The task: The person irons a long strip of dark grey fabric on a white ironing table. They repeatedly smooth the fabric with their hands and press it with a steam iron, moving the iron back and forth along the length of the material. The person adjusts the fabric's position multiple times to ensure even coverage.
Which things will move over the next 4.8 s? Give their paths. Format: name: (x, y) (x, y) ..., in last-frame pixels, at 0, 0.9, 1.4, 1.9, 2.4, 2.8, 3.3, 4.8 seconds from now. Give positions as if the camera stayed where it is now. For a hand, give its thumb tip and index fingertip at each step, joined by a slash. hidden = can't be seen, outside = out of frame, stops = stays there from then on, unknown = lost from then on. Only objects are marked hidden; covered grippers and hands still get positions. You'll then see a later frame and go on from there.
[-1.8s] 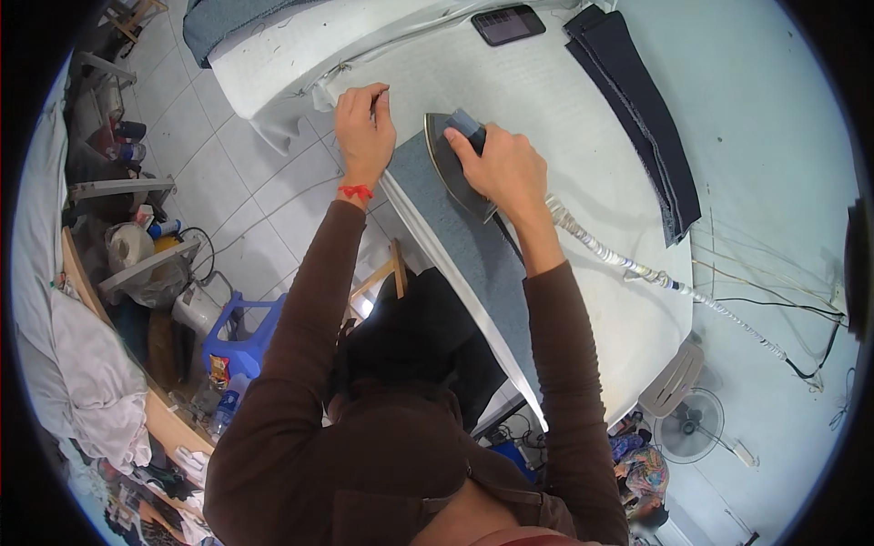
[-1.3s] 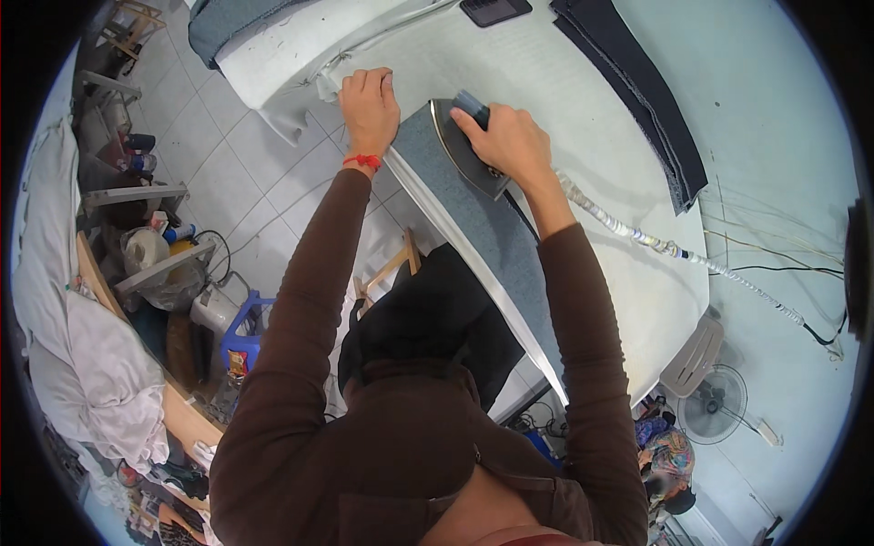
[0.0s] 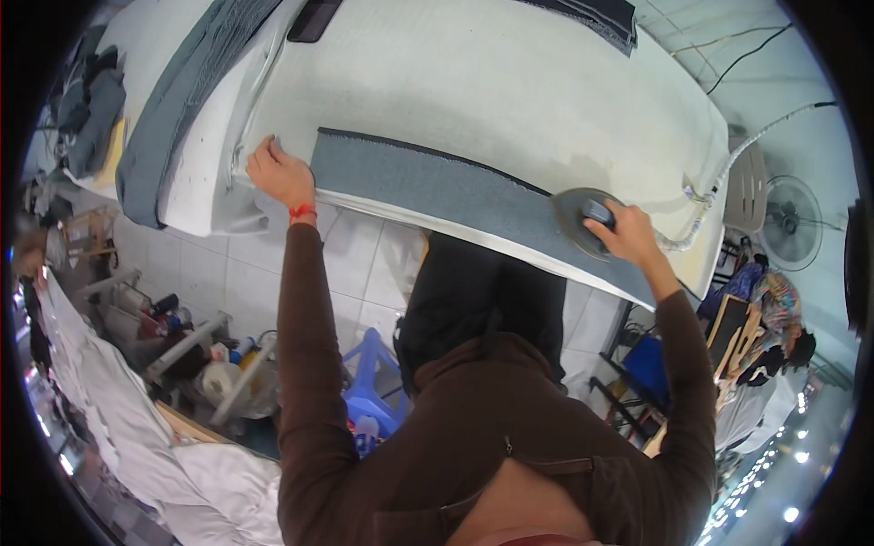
steam iron: (589, 221) (451, 6) stops
long grey fabric strip: (471, 195) (512, 220) (538, 220) (524, 217) (496, 216) (505, 217) (494, 202) (497, 186)
left hand: (276, 142)/(273, 133) (294, 132)/(276, 144) (289, 109)/(278, 116) (150, 79)/(142, 85) (146, 103)/(140, 103) (294, 166)/(282, 160) (577, 279)/(570, 272) (558, 288)/(580, 276)
right hand: (585, 221)/(604, 214) (721, 211)/(720, 210) (613, 366)/(607, 360) (649, 330)/(644, 328) (672, 298)/(673, 305) (690, 302)/(691, 307) (604, 278)/(606, 278) (579, 271)/(584, 265)

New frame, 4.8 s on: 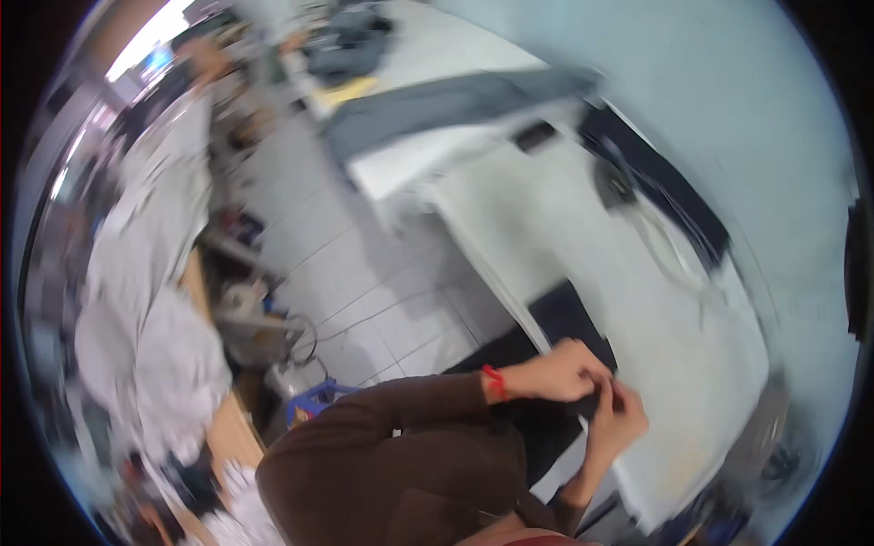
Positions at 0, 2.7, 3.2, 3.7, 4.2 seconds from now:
long grey fabric strip: (571, 328) hidden outside (673, 363) (658, 156)
left hand: (590, 383)/(609, 381) (594, 477)/(634, 480) (557, 444)/(575, 443) (519, 242)/(526, 224) (556, 60)/(554, 55)

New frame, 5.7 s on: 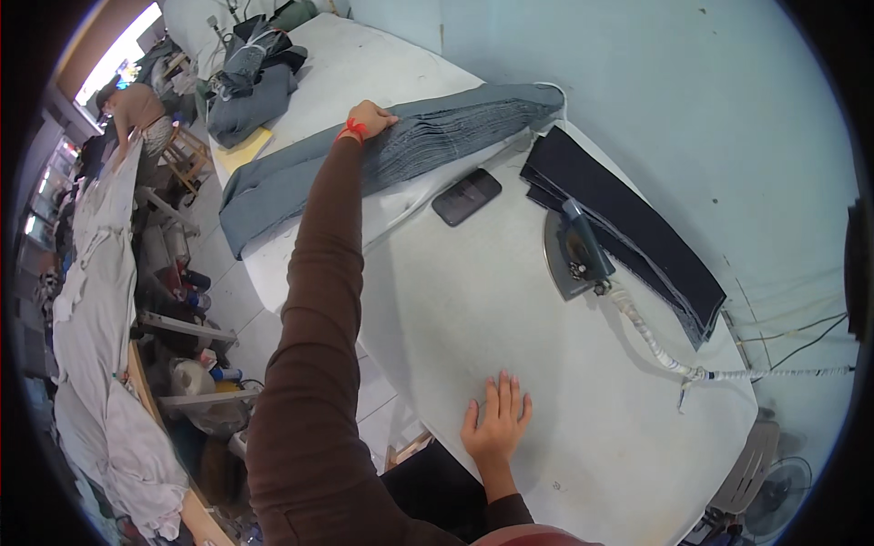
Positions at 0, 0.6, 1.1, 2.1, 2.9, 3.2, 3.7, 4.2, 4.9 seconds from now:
long grey fabric strip: (376, 132) (379, 132) (374, 130) (380, 410) (607, 512) (516, 467) (524, 480) (522, 481) (526, 474)
left hand: (398, 119)/(391, 117) (395, 119)/(392, 116) (393, 121)/(392, 118) (436, 447)/(441, 447) (456, 480)/(463, 449) (470, 414)/(457, 393) (455, 365)/(438, 372) (449, 371)/(437, 372) (463, 406)/(444, 402)
right hand: (476, 403)/(491, 382) (476, 400)/(491, 378) (476, 402)/(491, 381) (485, 380)/(503, 358) outside (591, 506)/(607, 497) (603, 506)/(615, 500) (595, 510)/(610, 502) (609, 500)/(613, 502)

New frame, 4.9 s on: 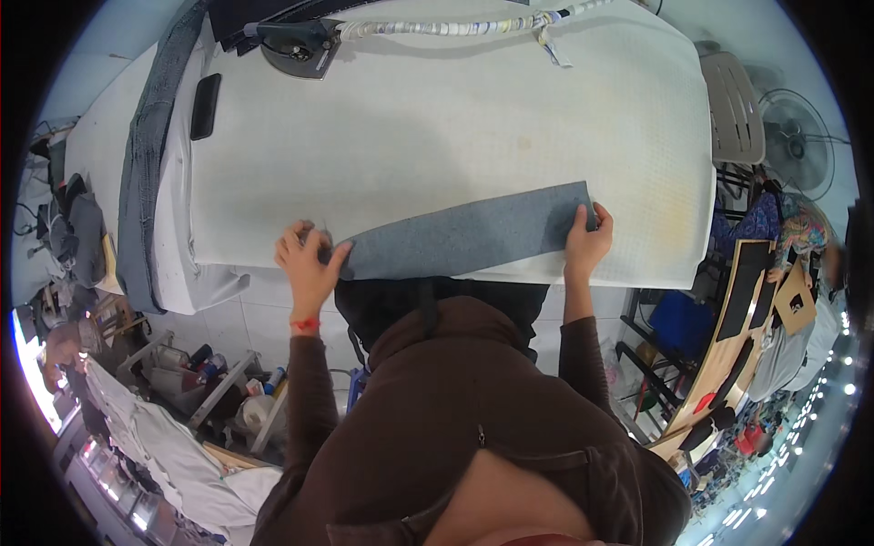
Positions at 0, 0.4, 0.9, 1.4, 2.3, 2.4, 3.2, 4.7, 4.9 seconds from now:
long grey fabric strip: (451, 239) (399, 177) (398, 196) (390, 196) (404, 202) (385, 202) (350, 226) (374, 222) (392, 222)
left hand: (333, 235)/(318, 246) (194, 229)/(173, 240) (321, 203)/(299, 173) (242, 246)/(223, 250) (258, 234)/(233, 227) (241, 252)/(223, 254) (143, 299)/(131, 297) (307, 196)/(295, 188) (369, 203)/(353, 192)
right hand: (580, 205)/(589, 204) (614, 160)/(609, 164) (569, 187)/(572, 191) (592, 174)/(595, 176) (587, 198)/(591, 202) (588, 199)/(592, 206) (595, 196)/(594, 199) (603, 200)/(602, 201) (597, 202)/(600, 204)

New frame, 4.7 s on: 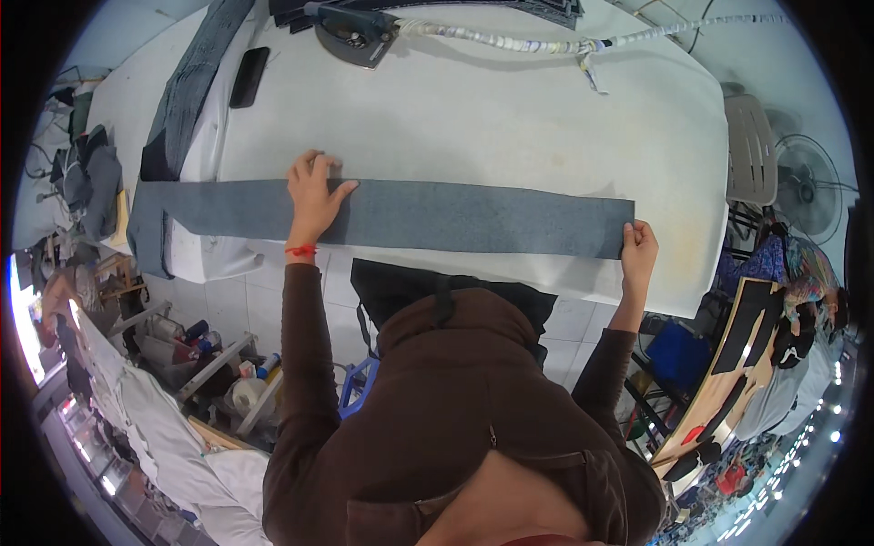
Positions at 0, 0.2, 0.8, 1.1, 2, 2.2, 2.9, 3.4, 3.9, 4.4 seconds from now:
steam iron: (355, 35) (355, 35) (355, 35) (355, 35) (625, 147) (674, 192) (693, 223) stops
long grey fabric strip: (403, 214) (420, 218) (450, 217) (382, 212) (425, 215) (425, 215) (426, 215) (435, 214) stops
left hand: (345, 176)/(335, 166) (406, 193)/(392, 180) (465, 197)/(455, 170) (549, 266)/(557, 246) (419, 195)/(417, 179) (472, 195)/(475, 160) (570, 207)/(570, 197) (565, 216)/(579, 211) (580, 235)/(594, 211) (587, 241)/(598, 214)
right hand: (624, 226)/(623, 226) (618, 227)/(620, 229) (619, 211)/(627, 210) (451, 107)/(460, 88) (650, 156)/(649, 129) (695, 207)/(699, 182) (606, 209)/(607, 202) (608, 218)/(608, 211) (599, 241)/(601, 219) (599, 241)/(604, 216)

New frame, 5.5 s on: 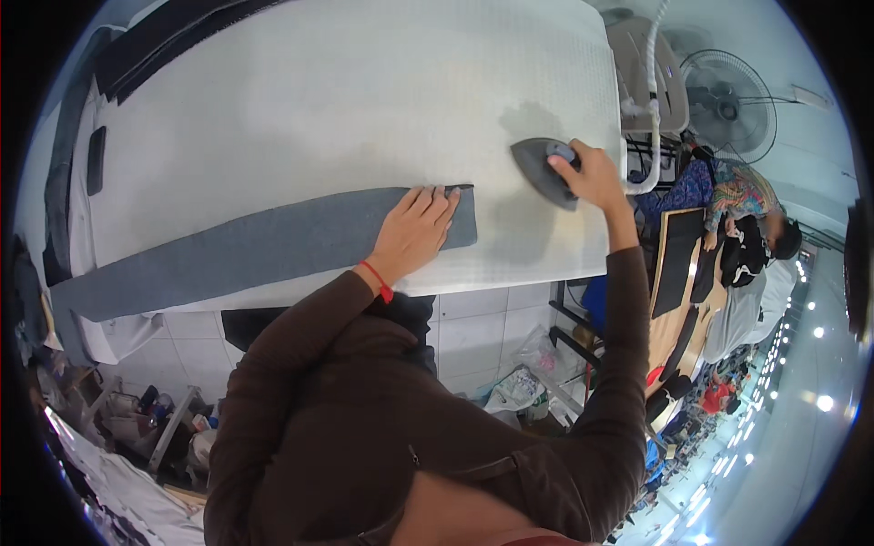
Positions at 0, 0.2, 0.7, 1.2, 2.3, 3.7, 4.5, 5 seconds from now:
steam iron: (549, 171) (506, 166) (486, 173) (478, 179) (426, 189) (374, 194) (351, 198) (320, 196)
long grey fabric strip: (273, 246) (274, 245) (271, 245) (265, 243) (250, 244) (236, 247) stops
left hand: (446, 222)/(458, 191) (445, 221)/(456, 191) (430, 215)/(440, 191) (384, 212)/(398, 198) (348, 217)/(358, 204) (287, 220)/(296, 204) (261, 232)/(267, 219) (262, 237)/(267, 221)
right hand: (549, 162)/(566, 157) (509, 159)/(526, 155) (478, 184)/(505, 172) (469, 193)/(498, 178) (411, 197)/(446, 182) (352, 201)/(390, 186) (329, 211)/(365, 192) (294, 199)/(335, 180)

